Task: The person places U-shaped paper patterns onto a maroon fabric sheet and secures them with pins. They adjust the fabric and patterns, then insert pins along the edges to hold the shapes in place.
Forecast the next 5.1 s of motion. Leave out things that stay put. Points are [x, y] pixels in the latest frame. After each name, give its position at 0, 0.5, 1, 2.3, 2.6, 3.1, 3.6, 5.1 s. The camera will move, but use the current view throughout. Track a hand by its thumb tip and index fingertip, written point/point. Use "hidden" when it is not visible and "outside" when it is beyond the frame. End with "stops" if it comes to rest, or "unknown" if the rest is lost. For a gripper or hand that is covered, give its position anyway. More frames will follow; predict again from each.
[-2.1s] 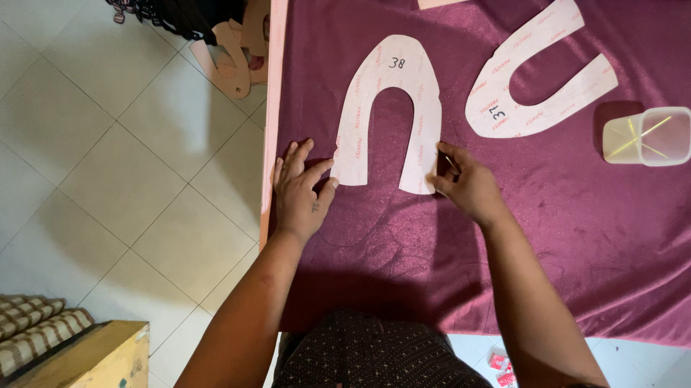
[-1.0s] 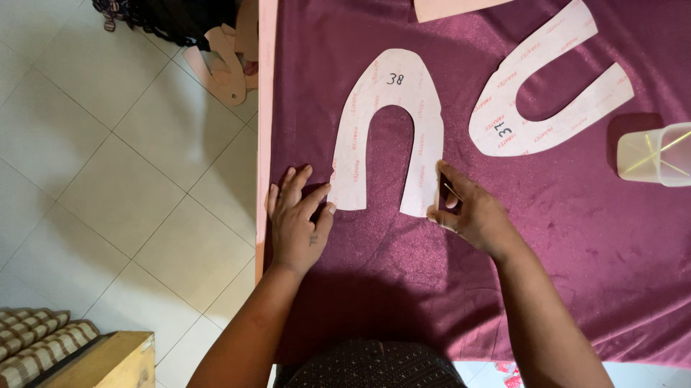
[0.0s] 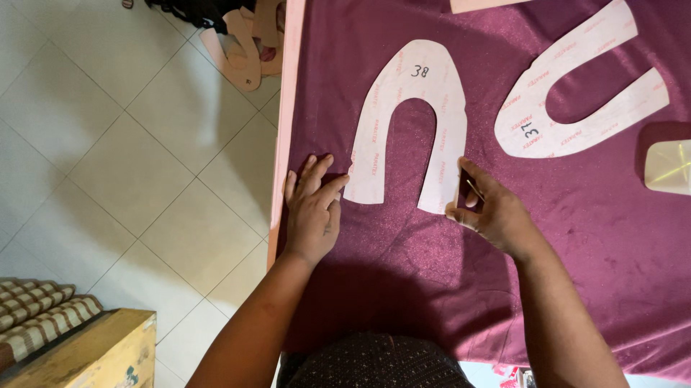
left hand: [333, 198]/[347, 180] [358, 205]/[347, 169] [359, 200]/[348, 166] [369, 199]/[365, 167] [369, 200]/[367, 169] [372, 201]/[368, 170] [374, 200]/[369, 170] [425, 189]/[395, 144]
right hand: [444, 215]/[464, 158] [445, 215]/[467, 161] [444, 216]/[466, 161] [444, 214]/[467, 161] [451, 205]/[468, 162] [455, 205]/[466, 161] [448, 220]/[467, 163] [444, 215]/[464, 162]

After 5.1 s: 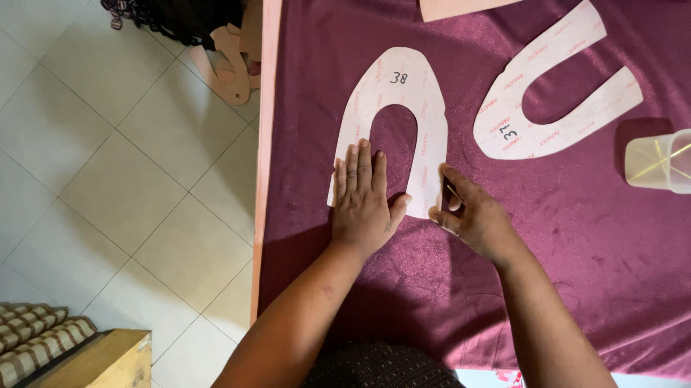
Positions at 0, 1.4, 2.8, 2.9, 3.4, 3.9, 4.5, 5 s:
U-shaped paper pattern marked 38: [398, 86] [392, 87] [392, 89] [393, 89] [394, 88] [382, 85] stops
thin yellow stick: [453, 193] [463, 193] [463, 192] [463, 192] [461, 193] [460, 193] [455, 151] [334, 187]
left hand: [409, 194]/[377, 151] [415, 197]/[410, 158] [339, 189]/[341, 164] [339, 190]/[340, 166] [339, 190]/[341, 167] [409, 192]/[375, 154] [415, 194]/[384, 154] [422, 212]/[403, 176]
right hand: [429, 219]/[447, 166] [439, 216]/[454, 165] [439, 215]/[450, 163] [438, 216]/[450, 163] [434, 217]/[448, 162] [437, 220]/[450, 163] [440, 152]/[450, 160] [337, 182]/[333, 180]

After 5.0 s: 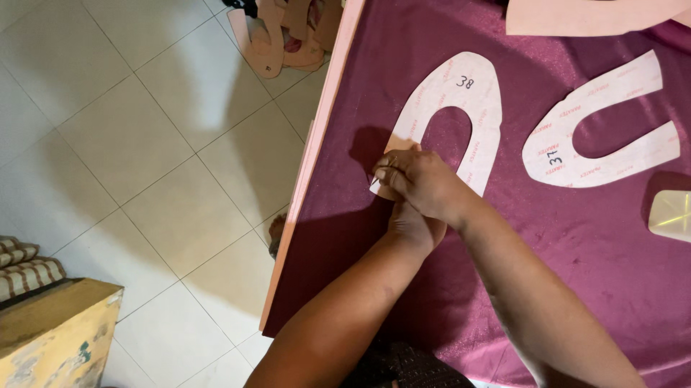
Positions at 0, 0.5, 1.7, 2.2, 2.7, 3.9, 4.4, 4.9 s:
thin yellow stick: [377, 177] hidden hidden hidden hidden [498, 66] [502, 86] [505, 107]
left hand: [447, 220]/[435, 182] [447, 218]/[438, 183] [451, 200]/[434, 162] [443, 206]/[433, 139] [441, 209]/[432, 133] [439, 207]/[470, 119] stops
right hand: [382, 173]/[376, 170] [383, 177]/[378, 172] [397, 128]/[397, 127] [415, 107]/[410, 106] [438, 71]/[437, 76] [503, 57]/[506, 59] [453, 57]/[453, 59] [509, 96]/[508, 101]

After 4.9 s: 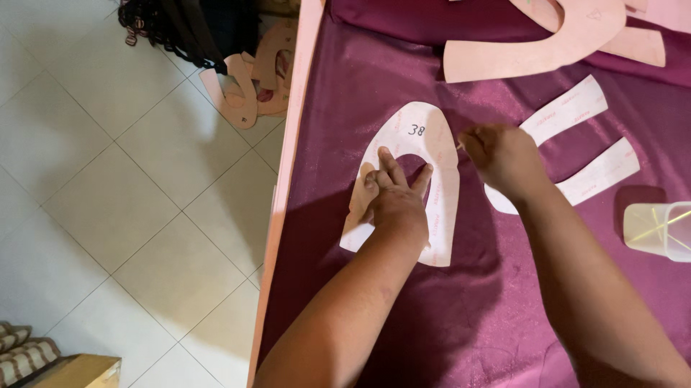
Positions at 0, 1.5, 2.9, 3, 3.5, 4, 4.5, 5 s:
thin yellow stick: [461, 145] hidden [443, 267] [464, 265] [452, 262] [430, 259] [424, 244] [426, 250]
left hand: [418, 250]/[430, 161] [422, 256]/[432, 158] [421, 254]/[428, 158] [421, 253]/[430, 158] [413, 245]/[426, 161] [409, 241]/[427, 163] [389, 225]/[426, 163] [382, 204]/[427, 165]
right hand: [462, 136]/[464, 139] [462, 241]/[464, 244] [440, 271]/[440, 263] [453, 269]/[453, 263] [443, 267]/[445, 262] [428, 265]/[430, 258] [422, 251]/[425, 243] [424, 252]/[426, 248]

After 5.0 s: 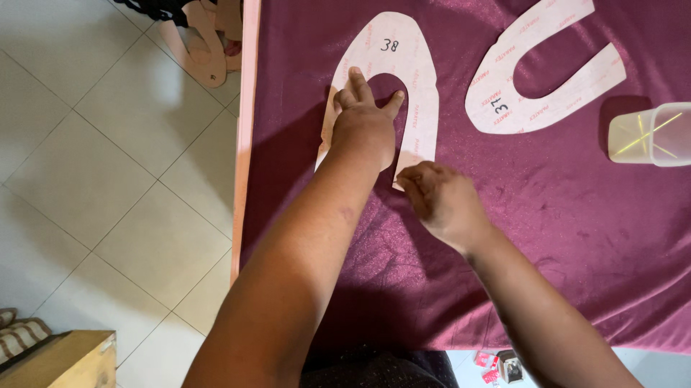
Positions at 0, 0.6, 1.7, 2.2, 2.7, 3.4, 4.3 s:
thin yellow stick: [405, 178] [413, 121] [433, 71] [412, 60] [370, 80] hidden [366, 161]
left hand: [357, 135]/[403, 89] [345, 122]/[355, 91] [340, 116]/[356, 90] [338, 118]/[357, 91] [341, 116]/[357, 94] [334, 117]/[350, 92] [328, 147]/[352, 95]
right hand: [403, 179]/[405, 176] [413, 124]/[416, 121] [417, 75]/[420, 79] [401, 61]/[403, 61] [382, 72]/[378, 70] [371, 107]/[367, 108] [377, 172]/[372, 168]

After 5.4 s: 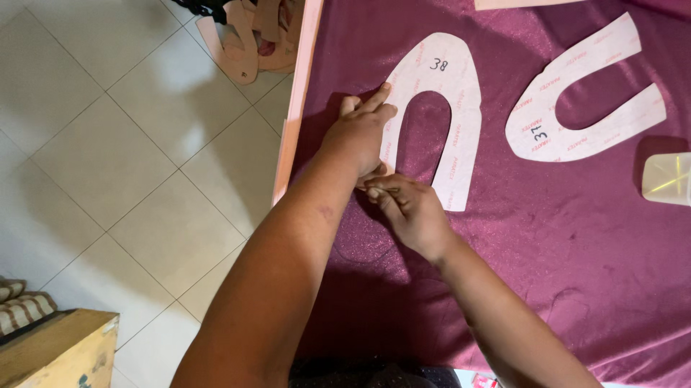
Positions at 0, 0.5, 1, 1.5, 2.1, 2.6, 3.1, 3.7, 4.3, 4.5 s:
thin yellow stick: [373, 190] [391, 191] [409, 192] [502, 227] [597, 263] outside outside outside [647, 372] [610, 347]
maroon fabric sheet: [537, 197] [537, 197] [537, 197] [537, 197] [537, 197] [537, 194] [530, 196] [521, 175] [520, 172] [527, 167]
left hand: [372, 171]/[391, 110] [372, 167]/[390, 108] [376, 174]/[395, 109] [377, 174]/[394, 109] [334, 206]/[319, 176] [263, 298]/[255, 295] [256, 328]/[256, 316] [244, 331]/[240, 327] [250, 312]/[239, 311] [278, 287]/[256, 282]
right hand: [376, 197]/[373, 189] [379, 197]/[379, 189] [409, 198]/[409, 192] [410, 144]/[408, 139] [601, 271]/[601, 266] [677, 370]/outside [686, 379]/outside [673, 376]/outside [634, 357]/[617, 362] [594, 340]/[580, 348]

